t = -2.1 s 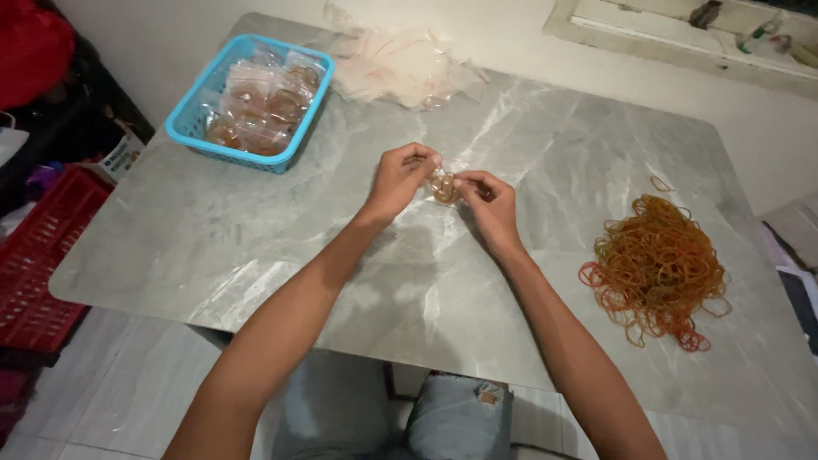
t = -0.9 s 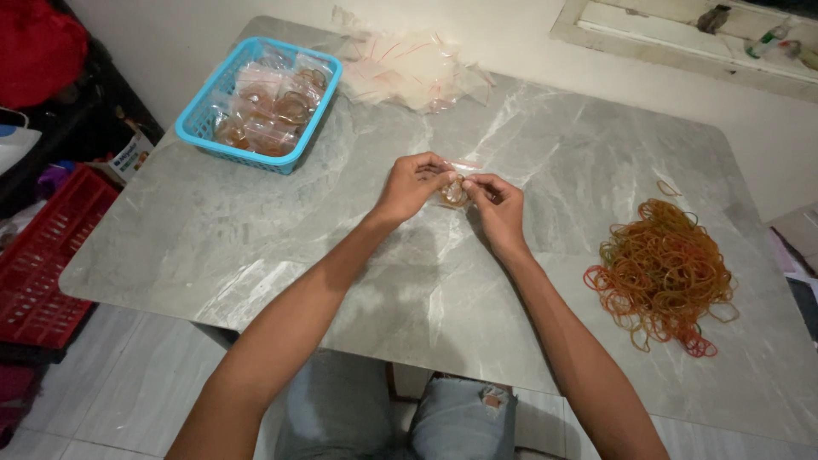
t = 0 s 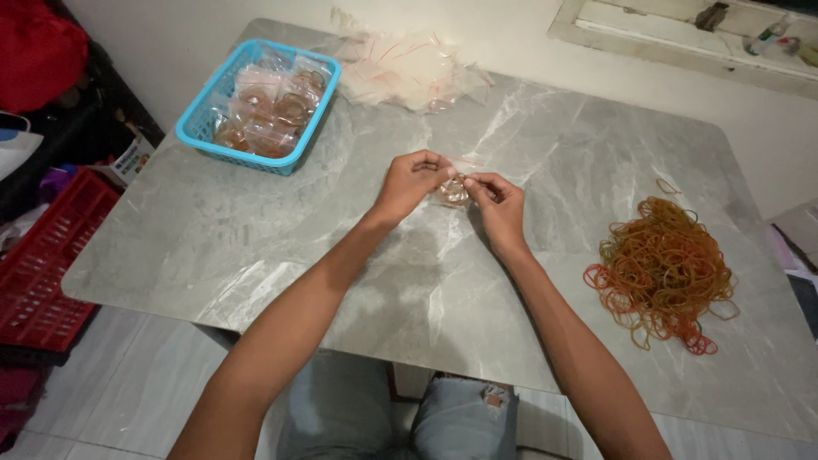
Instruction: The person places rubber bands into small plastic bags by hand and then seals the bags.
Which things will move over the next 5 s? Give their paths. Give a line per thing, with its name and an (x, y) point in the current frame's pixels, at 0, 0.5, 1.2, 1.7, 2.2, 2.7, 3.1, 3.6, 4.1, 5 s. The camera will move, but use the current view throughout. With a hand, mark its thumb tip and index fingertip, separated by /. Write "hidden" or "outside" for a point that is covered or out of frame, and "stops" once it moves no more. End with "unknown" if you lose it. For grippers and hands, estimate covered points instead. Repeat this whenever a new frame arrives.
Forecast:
small clear bag filled with rubber bands: (454, 187) (458, 183) (458, 182) (454, 178) (370, 88) (296, 111) (239, 128) stops
left hand: (456, 172)/(451, 165) (460, 185)/(458, 167) (459, 180)/(455, 165) (451, 166)/(451, 161) (357, 77)/(360, 72) (260, 102)/(260, 113) (448, 118)/(449, 100) (461, 178)/(465, 166) (456, 183)/(459, 175) (458, 181)/(460, 178)
right hand: (466, 178)/(467, 172) (470, 176)/(472, 170) (467, 175)/(471, 170) (470, 175)/(472, 168) (483, 169)/(467, 174) (483, 170)/(466, 175) (494, 166)/(478, 168) (515, 173)/(520, 160) (628, 234)/(643, 229) (593, 168)/(596, 158)

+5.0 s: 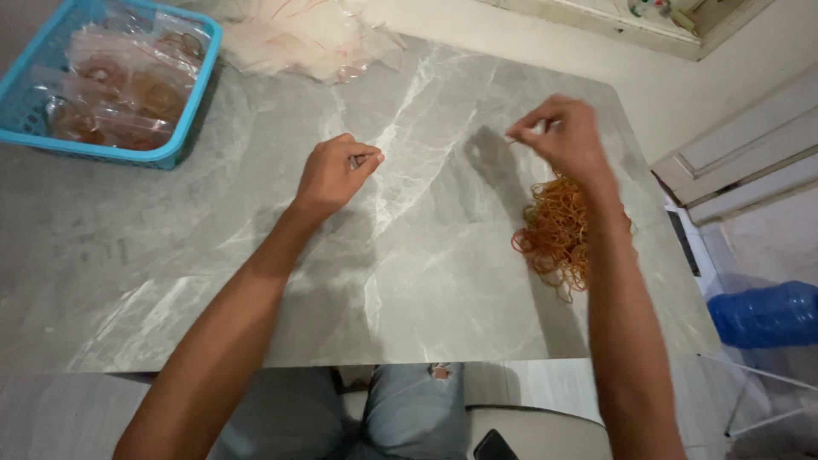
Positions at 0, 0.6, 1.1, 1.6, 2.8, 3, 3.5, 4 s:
yellow rubber band: (513, 139) (399, 156) (409, 158) (409, 158) (409, 158) (407, 160) (402, 162) (387, 168)
amber rubber band: hidden hidden hidden hidden (407, 148) (402, 154) (402, 156) (386, 161)
right hand: (512, 136)/(514, 126) (401, 147)/(404, 143) (435, 141)/(438, 138) (557, 181)/(564, 181) (418, 146)/(416, 144) (413, 155)/(414, 149) (414, 157)/(419, 159) (398, 158)/(399, 159)

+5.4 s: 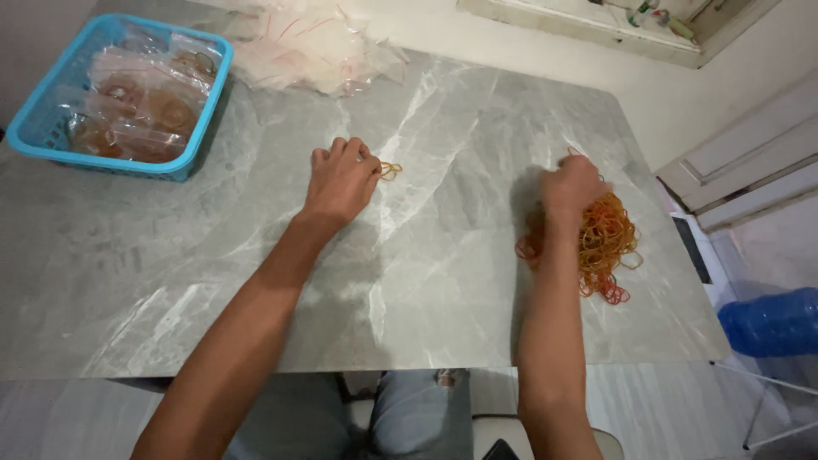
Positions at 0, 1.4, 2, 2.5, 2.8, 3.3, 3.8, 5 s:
orange rubber band: hidden (594, 160) (489, 140) (374, 169) (375, 167) (379, 171) (379, 171) hidden
dark green rubber band: hidden hidden hidden (527, 194) (527, 194) (527, 194) (529, 192) (391, 184)
left hand: (376, 179)/(372, 178) (367, 160)/(365, 151) (359, 155)/(356, 147) (352, 150)/(349, 144) (353, 150)/(351, 145) (352, 147)/(353, 140) (351, 145)/(355, 142) (352, 151)/(360, 141)
right hand: (540, 173)/(553, 171) (602, 154)/(613, 161) (487, 137)/(488, 137) (374, 173)/(376, 168) (376, 183)/(377, 179) (393, 171)/(398, 162) (543, 190)/(543, 188) (489, 151)/(493, 147)

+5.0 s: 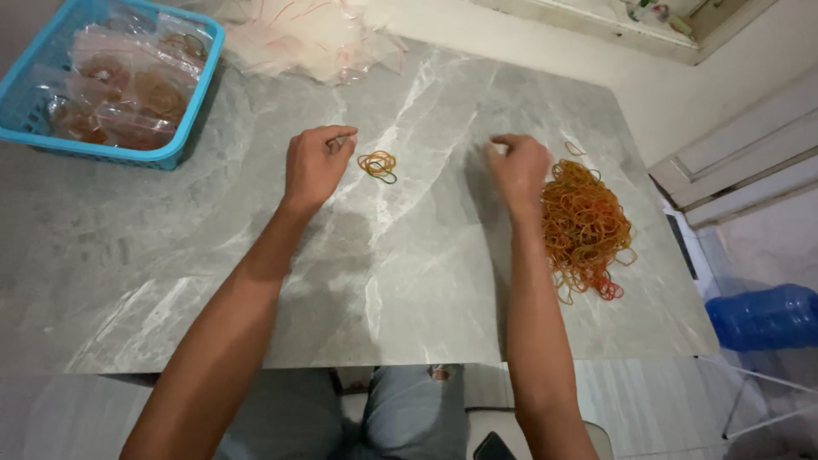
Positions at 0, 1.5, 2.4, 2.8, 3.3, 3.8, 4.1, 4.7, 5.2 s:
yellow rubber band: hidden (444, 138) (389, 142) (374, 160) (381, 152) (381, 152) hidden hidden hidden
dark green rubber band: hidden (531, 151) (531, 151) (531, 151) (536, 150) (474, 135) (373, 149) (370, 163) hidden
right hand: (488, 146)/(491, 142) (450, 144)/(449, 141) (394, 153)/(396, 147) (371, 172)/(378, 158) (529, 153)/(530, 155) (482, 142)/(481, 137) (383, 161)/(383, 157) (376, 183)/(375, 176) (373, 181)/(380, 176)

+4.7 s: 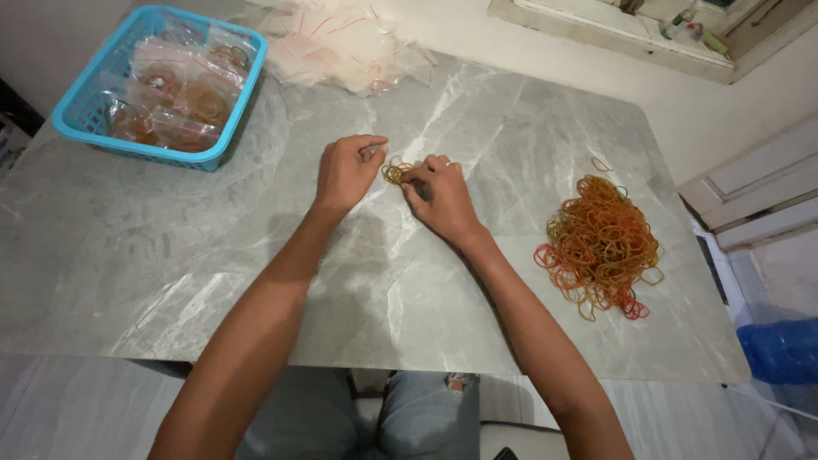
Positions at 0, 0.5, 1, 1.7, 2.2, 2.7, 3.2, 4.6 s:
red rubber band: hidden hidden hidden hidden hidden (610, 183) (566, 173) (408, 169)
right hand: (403, 191)/(403, 184) (400, 189)/(407, 185) (399, 188)/(398, 179) (559, 174)/(571, 174) (600, 183)/(605, 182) (611, 185)/(617, 179) (571, 172)/(575, 170) (397, 192)/(409, 184)

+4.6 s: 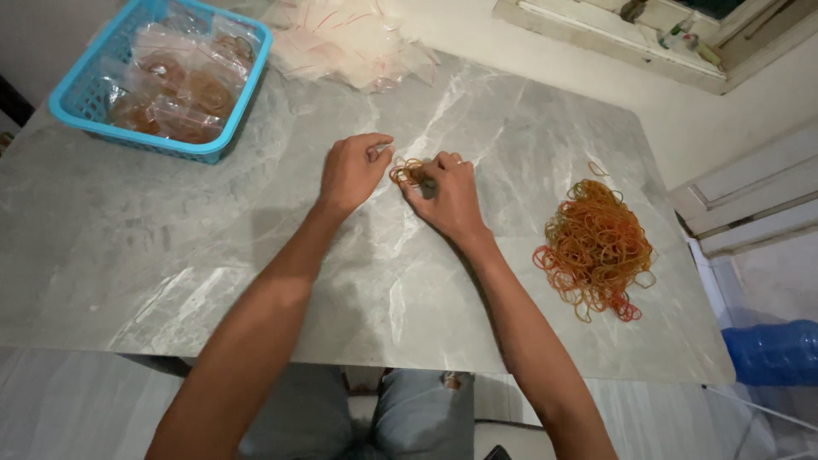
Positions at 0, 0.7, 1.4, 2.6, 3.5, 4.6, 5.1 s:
orange rubber band: hidden hidden hidden (592, 196) (410, 173) stops
left hand: (389, 149)/(392, 144) (390, 153)/(393, 145) (389, 152)/(393, 142) (390, 151)/(393, 143) (386, 146)/(384, 131) (317, 95)/(320, 66) (315, 97)/(311, 104)
right hand: (401, 190)/(414, 182) (418, 177)/(422, 173) (403, 191)/(405, 184) (592, 195)/(600, 191) (421, 172)/(418, 166) (430, 151)/(429, 136) (429, 152)/(427, 145)

